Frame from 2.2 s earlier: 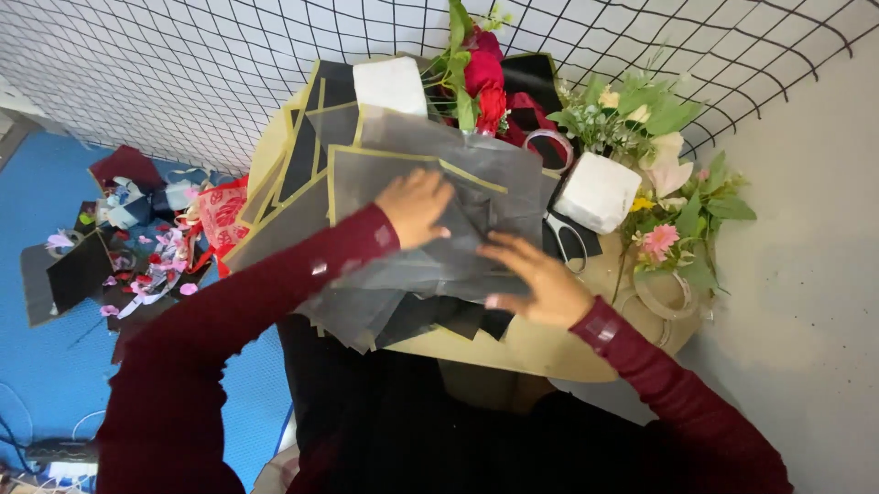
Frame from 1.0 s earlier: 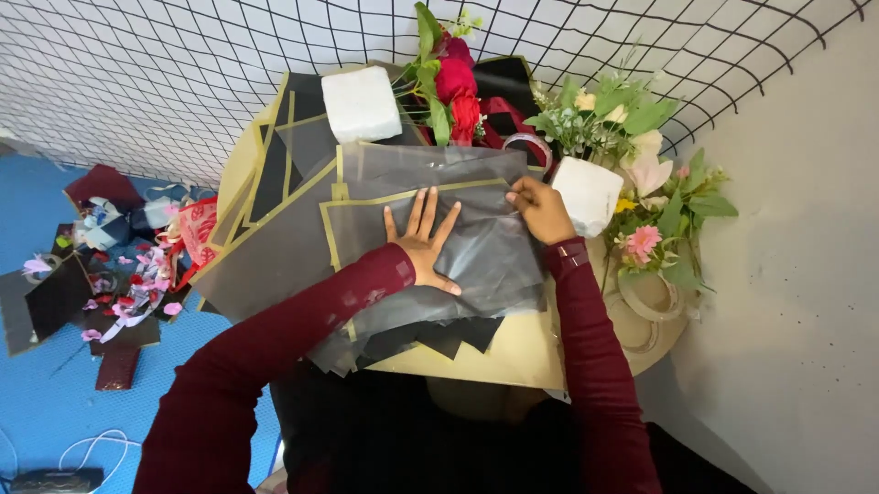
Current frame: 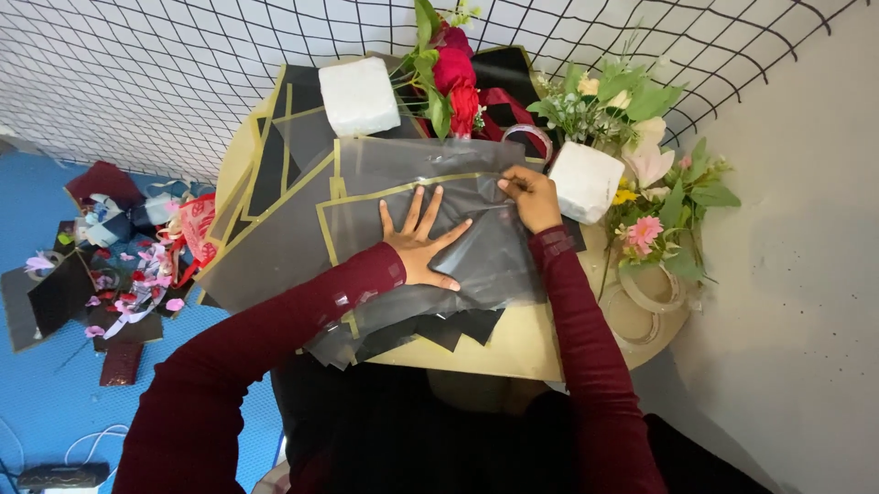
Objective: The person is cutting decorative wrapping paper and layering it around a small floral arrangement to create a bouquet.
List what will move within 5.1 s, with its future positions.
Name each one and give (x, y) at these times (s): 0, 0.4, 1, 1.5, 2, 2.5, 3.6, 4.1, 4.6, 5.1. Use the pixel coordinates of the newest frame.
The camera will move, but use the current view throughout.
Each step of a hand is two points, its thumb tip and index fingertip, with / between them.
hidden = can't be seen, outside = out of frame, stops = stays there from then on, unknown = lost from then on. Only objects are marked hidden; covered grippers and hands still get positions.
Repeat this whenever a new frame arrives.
layered translucent gold-edged wrapping sheets: (433, 231) (428, 231) (435, 232) (433, 235) (432, 236) (434, 235) (427, 230) (427, 229) (434, 222) (463, 168)
left hand: (458, 291)/(469, 223) (458, 290)/(469, 223) (488, 195)/(474, 183) (495, 174)/(488, 168) (495, 176)/(487, 170) (488, 188)/(476, 172) (494, 261)/(487, 203) (461, 307)/(471, 240) (444, 287)/(455, 260) (423, 156)/(438, 153)
right hand: (500, 183)/(501, 177) (499, 179)/(498, 174) (510, 211)/(517, 173) (509, 211)/(517, 178) (509, 219)/(523, 190) (504, 218)/(512, 203) (508, 201)/(511, 184) (508, 200)/(511, 186) (537, 186)/(538, 176) (574, 180)/(559, 162)

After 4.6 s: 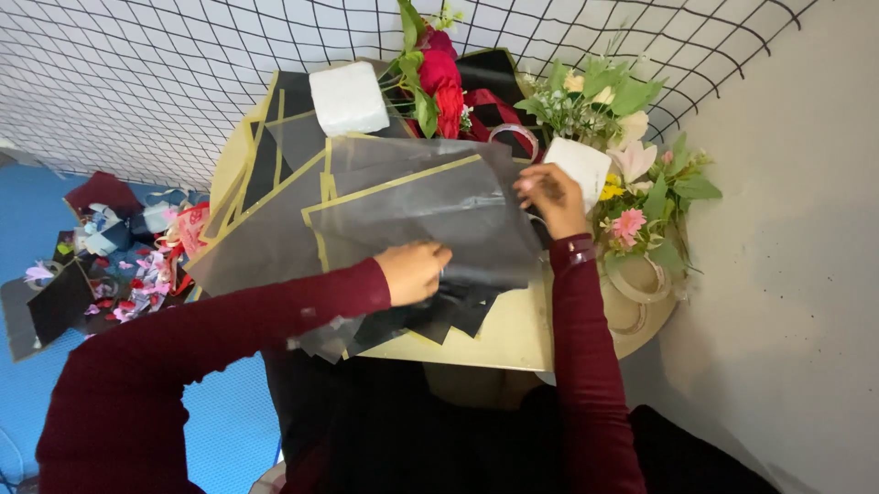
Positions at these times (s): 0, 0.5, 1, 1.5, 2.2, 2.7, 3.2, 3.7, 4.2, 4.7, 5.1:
layered translucent gold-edged wrapping sheets: (423, 220) (449, 167) (424, 212) (434, 249) (391, 236) (366, 184) (374, 169) (395, 159) (438, 160) (419, 155) (387, 172)
red flower arrangement in white foam block: (393, 89) (393, 89) (393, 89) (393, 89) (398, 84) (533, 82) (678, 229) (663, 241) stops
smoky gray gold-edged wrapping sheets: (275, 250) (275, 250) (275, 250) (296, 288) (310, 288) (310, 288) (310, 288) (310, 288) (298, 255) (311, 236) (321, 244)
left hand: (435, 283)/(445, 258) (407, 154)/(423, 150) (360, 164)/(343, 150) (349, 204)/(343, 172) (362, 131)/(358, 50) (488, 154)/(463, 48) (673, 279)/(641, 225) (438, 267)/(444, 172) (397, 268)/(416, 205) (421, 270)/(420, 230) (444, 288)/(454, 252)
right hand: (521, 182)/(523, 173) (559, 176)/(544, 160) (484, 217)/(497, 200) (492, 237)/(517, 216) (462, 245)/(463, 227) (428, 201)/(438, 175) (424, 194)/(444, 167) (454, 166)/(460, 170) (489, 164)/(504, 166) (473, 170)/(482, 171) (431, 172)/(460, 161)

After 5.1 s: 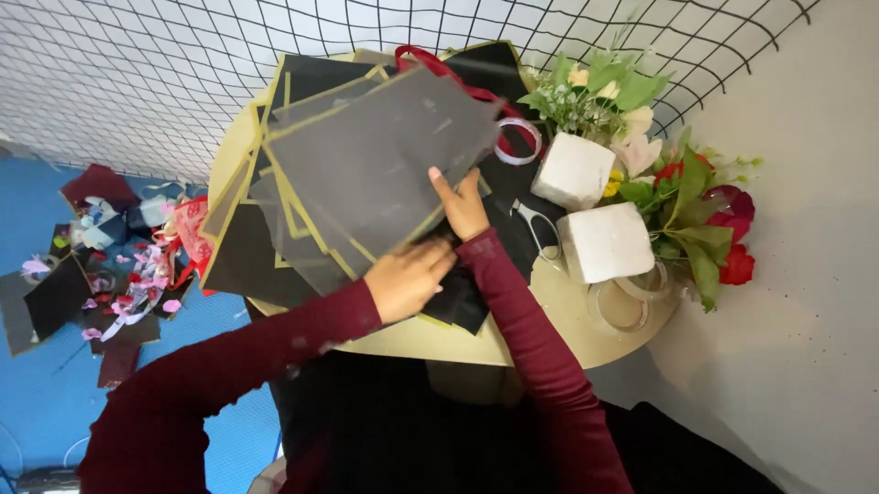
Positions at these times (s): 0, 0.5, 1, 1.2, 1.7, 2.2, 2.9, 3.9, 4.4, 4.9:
layered translucent gold-edged wrapping sheets: (382, 162) (377, 151) (384, 180) (392, 194) (403, 174) (397, 174) (308, 198) stops
translucent gold-edged wrapping sheet: hidden hidden hidden hidden (367, 55) (382, 41) (390, 19) (347, 61) (323, 83) (357, 130)
translucent gold-edged wrapping sheet: hidden hidden hidden hidden hidden hidden hidden hidden (437, 120) (417, 161)
smoky gray gold-edged wrapping sheets: (313, 233) (342, 265) stops
left hand: (439, 281)/(450, 244) (403, 242)/(404, 190) (419, 257)/(416, 223) (410, 201)/(404, 194) (373, 52)/(362, 50) (371, 25)/(384, 28) (398, 6)/(396, 9) unknown
right hand: (428, 163)/(457, 152) (464, 170)/(489, 171) (476, 183)/(513, 156) (437, 186)/(443, 149) (415, 202)/(411, 162) (411, 208)/(408, 165) (422, 95)/(414, 21) (406, 106)/(404, 88) (453, 77)/(446, 62) (519, 124)/(509, 115)

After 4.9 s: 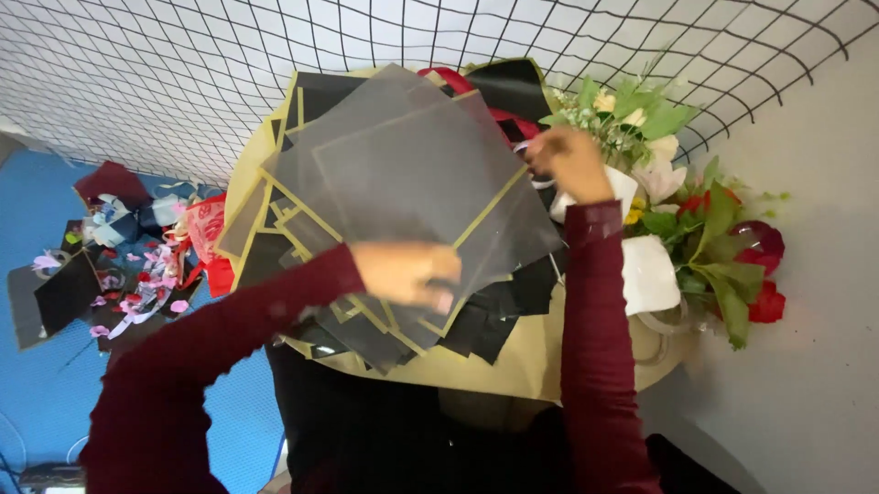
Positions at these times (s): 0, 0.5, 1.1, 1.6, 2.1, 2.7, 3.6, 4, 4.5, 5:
translucent gold-edged wrapping sheet: (374, 162) (374, 159) (376, 153) hidden hidden (455, 207) (471, 150) (479, 150) stops
translucent gold-edged wrapping sheet: (437, 203) (428, 200) (426, 213) (420, 218) (415, 208) (403, 219) stops
left hand: (448, 302)/(464, 288) (453, 247)/(449, 199) (420, 178)/(417, 184) unknown
right hand: (539, 154)/(528, 145) (497, 222)/(494, 208) (445, 245)/(459, 196) (447, 247)/(442, 193) (451, 238)/(445, 195) (516, 196)/(521, 178) (534, 207)/(533, 198) (491, 219)/(494, 204) (400, 320)/(384, 266) (447, 258)/(424, 245)

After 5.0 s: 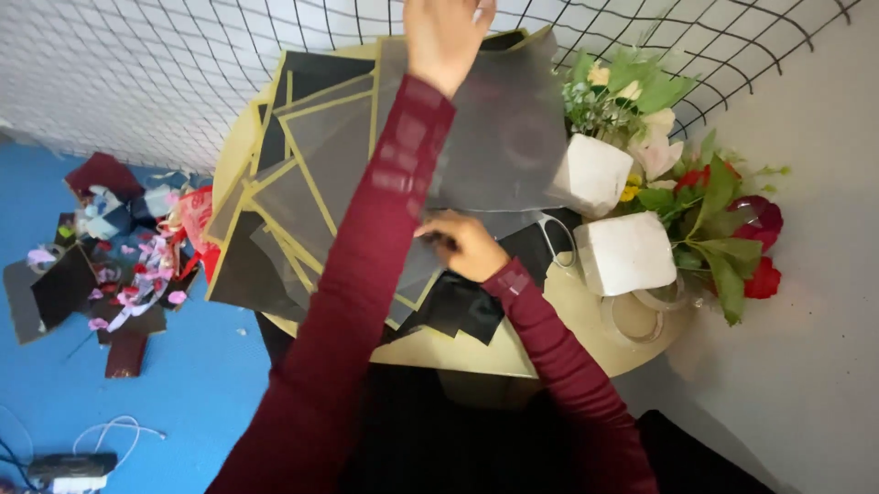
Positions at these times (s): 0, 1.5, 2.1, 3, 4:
left hand: outside (420, 28)/(439, 32) (445, 26)/(455, 36) (404, 36)/(409, 41) (504, 214)/(502, 164)
right hand: (445, 241)/(421, 228) (410, 188)/(437, 137) (380, 211)/(422, 139) (455, 215)/(474, 147) (521, 197)/(514, 186)

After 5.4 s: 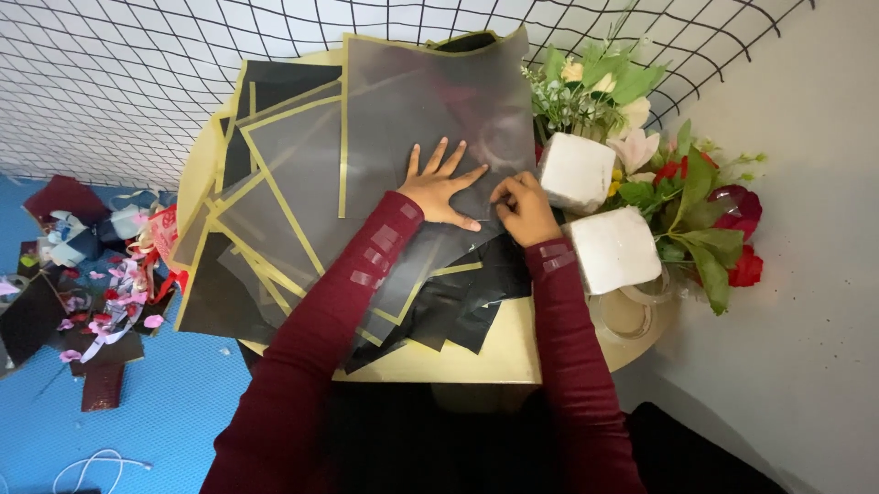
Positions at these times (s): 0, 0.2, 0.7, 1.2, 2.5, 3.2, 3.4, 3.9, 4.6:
translucent gold-edged wrapping sheet: (437, 130) (437, 131) (436, 130) (429, 131) (402, 130) stops
left hand: (483, 230)/(484, 169) (481, 222)/(482, 170) (468, 232)/(480, 170) (457, 209)/(466, 189) (451, 224)/(455, 173) stops
right hand: (500, 204)/(494, 198) (495, 219)/(492, 199) (505, 193)/(497, 180) (475, 229)/(479, 183) (472, 197)/(459, 183) (467, 204)/(453, 192) (466, 202)/(452, 196) (473, 202)/(457, 192) (463, 195)/(456, 194)

